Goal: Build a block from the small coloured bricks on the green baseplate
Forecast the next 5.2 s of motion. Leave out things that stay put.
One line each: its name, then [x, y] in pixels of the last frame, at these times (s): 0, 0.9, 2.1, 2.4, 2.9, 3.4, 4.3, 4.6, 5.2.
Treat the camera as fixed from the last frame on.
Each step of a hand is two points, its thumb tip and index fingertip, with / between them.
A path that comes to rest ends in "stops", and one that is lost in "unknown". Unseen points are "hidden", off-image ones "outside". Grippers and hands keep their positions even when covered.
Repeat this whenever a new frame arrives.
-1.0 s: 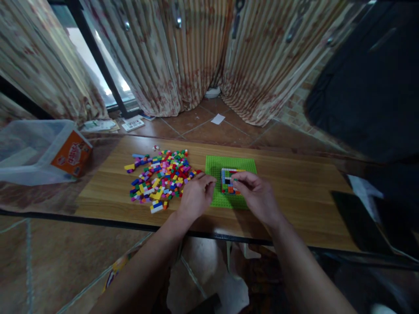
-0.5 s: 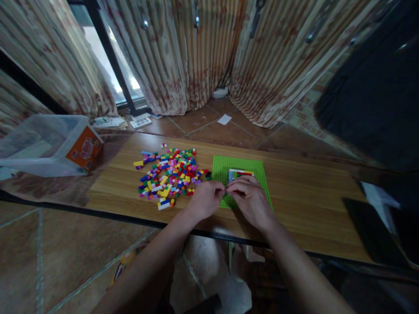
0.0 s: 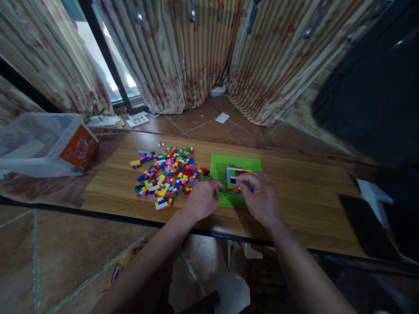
long pale blue brick: [143, 152] [143, 152] [143, 152] [143, 152] [143, 152] [143, 152] hidden hidden [232, 186]
left hand: [215, 195]/[223, 191] [226, 192]/[227, 192] [225, 191]/[228, 181] [226, 190]/[228, 181] [212, 185]/[218, 173] [169, 170]/[178, 166] [147, 157]/[148, 154] [148, 157]/[146, 155] [237, 190]/[235, 192]
right hand: [240, 181]/[235, 183] [244, 181]/[238, 183] [230, 185]/[233, 173] [230, 185]/[230, 174] [229, 186]/[232, 177] [226, 190]/[229, 181] [260, 170]/[254, 173] [259, 169]/[253, 173] [240, 188]/[233, 187]

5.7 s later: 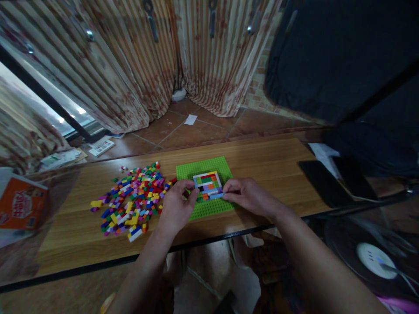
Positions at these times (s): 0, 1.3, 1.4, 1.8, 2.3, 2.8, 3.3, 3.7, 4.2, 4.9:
green baseplate with brick block: [206, 188] [206, 188] [206, 188] [206, 188] [206, 188] [206, 188] [206, 188] [204, 189] [237, 174] [212, 190]
long pale blue brick: [216, 195] [215, 193] [215, 194] [215, 193] [194, 194] stops
left hand: [196, 190]/[195, 188] [208, 193]/[192, 181] [208, 193]/[192, 181] [208, 194]/[192, 181] [198, 189]/[195, 183] [197, 192]/[196, 185] [198, 192]/[197, 185] [196, 192]/[199, 186] [194, 192]/[200, 186] [177, 191]/[179, 189]
right hand: [223, 197]/[223, 198] [218, 192]/[225, 194] [219, 193]/[224, 194] [217, 193]/[224, 195] [213, 176]/[216, 176] [207, 178]/[211, 173] [206, 179]/[210, 174] [206, 203]/[201, 179] [226, 173]/[239, 160] [206, 183]/[219, 170]

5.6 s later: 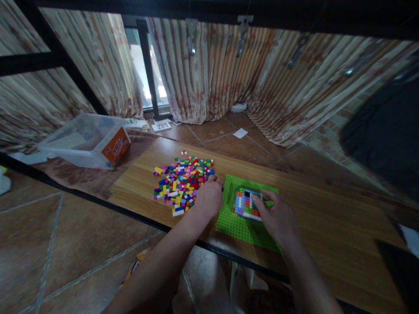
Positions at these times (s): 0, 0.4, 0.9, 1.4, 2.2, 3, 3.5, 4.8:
left hand: [217, 191]/[221, 188] [216, 186]/[218, 185] [214, 187]/[216, 185] [179, 165]/[180, 163] [162, 164]/[165, 165] [180, 179]/[181, 179] [184, 182]/[184, 184] [226, 191]/[227, 190]
right hand: [254, 195]/[260, 192] [265, 192]/[267, 191] [270, 191]/[268, 191] [209, 210]/[202, 209] [185, 208]/[182, 208] [197, 189]/[198, 188] [202, 187]/[201, 186] [231, 198]/[227, 197]

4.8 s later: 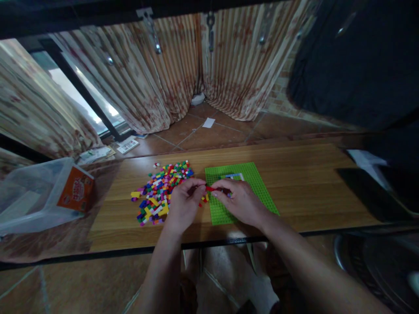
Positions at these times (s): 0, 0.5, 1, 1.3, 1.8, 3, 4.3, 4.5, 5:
long red brick: [211, 188] [229, 190] [229, 190] [229, 189] [227, 193] [229, 196] stops
left hand: [206, 188]/[207, 186] [227, 185]/[230, 183] [227, 185]/[230, 182] [224, 190]/[226, 188] [223, 196]/[226, 197] [223, 197]/[228, 199] [196, 184]/[200, 184] [171, 184]/[175, 183] [160, 189]/[164, 196]
right hand: [214, 192]/[209, 193] [233, 199]/[225, 181] [232, 199]/[225, 186] [235, 190]/[228, 189] [236, 192]/[231, 195] [237, 194]/[234, 198] [249, 170]/[246, 170] [241, 175]/[238, 176] [188, 215]/[187, 217]

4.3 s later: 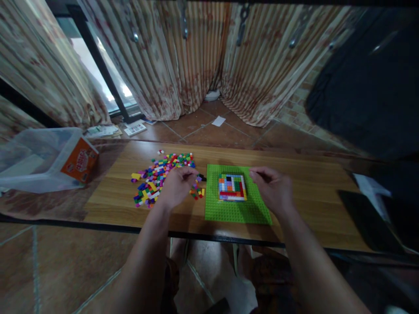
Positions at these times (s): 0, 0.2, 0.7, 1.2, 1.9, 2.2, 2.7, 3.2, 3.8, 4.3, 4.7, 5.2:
long white brick: [169, 205] [169, 205] [169, 205] [173, 203] [192, 182] [196, 185] [201, 181] [203, 182] [232, 181] [231, 183] [224, 189] [225, 190]
dark blue brick: [168, 201] [168, 201] [168, 201] [176, 193] [189, 180] [192, 180] [197, 179] [202, 179] hidden hidden hidden hidden
left hand: [196, 176]/[200, 178] [172, 173]/[176, 172] [161, 174]/[163, 182] [156, 176]/[158, 185] [190, 180]/[188, 190] [197, 176]/[193, 189] [199, 174]/[197, 186] [201, 171]/[199, 183] [183, 178]/[184, 181] [180, 177]/[183, 175] [183, 176]/[185, 176] [182, 177]/[185, 177]
right hand: [251, 173]/[248, 173] [243, 176]/[239, 177] [184, 205]/[182, 206] [165, 207]/[175, 202] [186, 189]/[191, 181] [193, 184]/[196, 182] [196, 184]/[200, 181] [201, 183]/[205, 179] [233, 183]/[231, 181] [234, 184]/[230, 182] [228, 190]/[223, 190] [233, 189]/[225, 191]

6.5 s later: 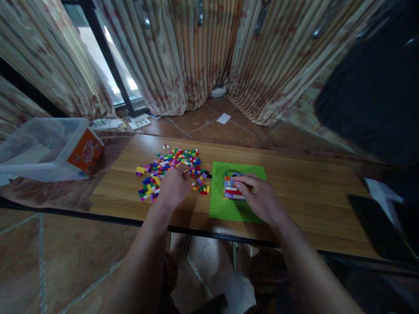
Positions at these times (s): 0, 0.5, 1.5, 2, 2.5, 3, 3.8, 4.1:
dark blue brick: hidden hidden [235, 174] [229, 196] [231, 195] [231, 196] hidden hidden
left hand: [186, 173]/[188, 175] [194, 174]/[197, 178] [187, 178]/[189, 185] [197, 182]/[200, 184] [228, 195]/[230, 189] [228, 195]/[227, 192] [229, 195]/[235, 192] [230, 196]/[234, 194]
right hand: [236, 183]/[229, 183] [211, 185]/[205, 183] [235, 176]/[235, 167] [232, 196]/[229, 197] [232, 195]/[233, 196] [232, 192]/[234, 194] [242, 187]/[239, 188] [235, 189]/[232, 191]

